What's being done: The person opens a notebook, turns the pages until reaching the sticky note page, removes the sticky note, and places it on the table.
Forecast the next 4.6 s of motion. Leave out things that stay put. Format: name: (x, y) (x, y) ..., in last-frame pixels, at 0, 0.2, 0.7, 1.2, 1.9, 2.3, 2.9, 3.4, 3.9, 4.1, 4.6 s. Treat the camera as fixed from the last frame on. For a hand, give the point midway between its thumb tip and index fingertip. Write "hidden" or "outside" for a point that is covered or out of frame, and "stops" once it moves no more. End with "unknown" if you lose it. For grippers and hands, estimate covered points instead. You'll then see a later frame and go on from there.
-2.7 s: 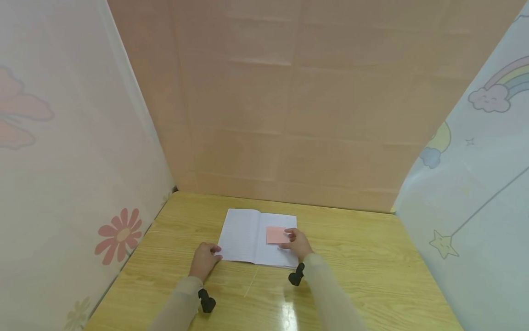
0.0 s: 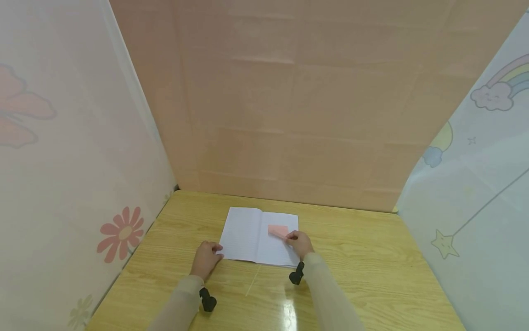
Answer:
pink sticky note: (279, 232) (279, 232) (279, 232) (278, 232) (278, 232) (279, 232) (303, 219) (316, 233) (315, 240) stops
right hand: (290, 243) (291, 243) (291, 243) (291, 243) (291, 243) (291, 244) (315, 233) (328, 246) (327, 253) stops

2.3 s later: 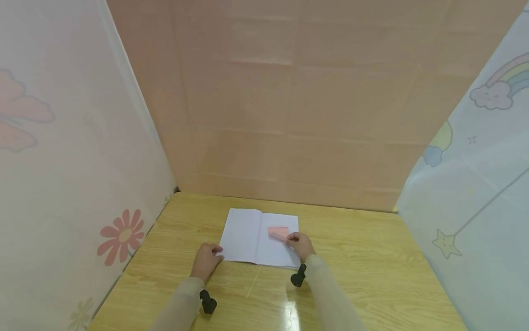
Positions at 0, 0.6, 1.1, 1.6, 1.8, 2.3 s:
pink sticky note: (279, 234) (303, 220) (316, 234) (315, 241) stops
right hand: (291, 245) (315, 234) (328, 247) (328, 254) stops

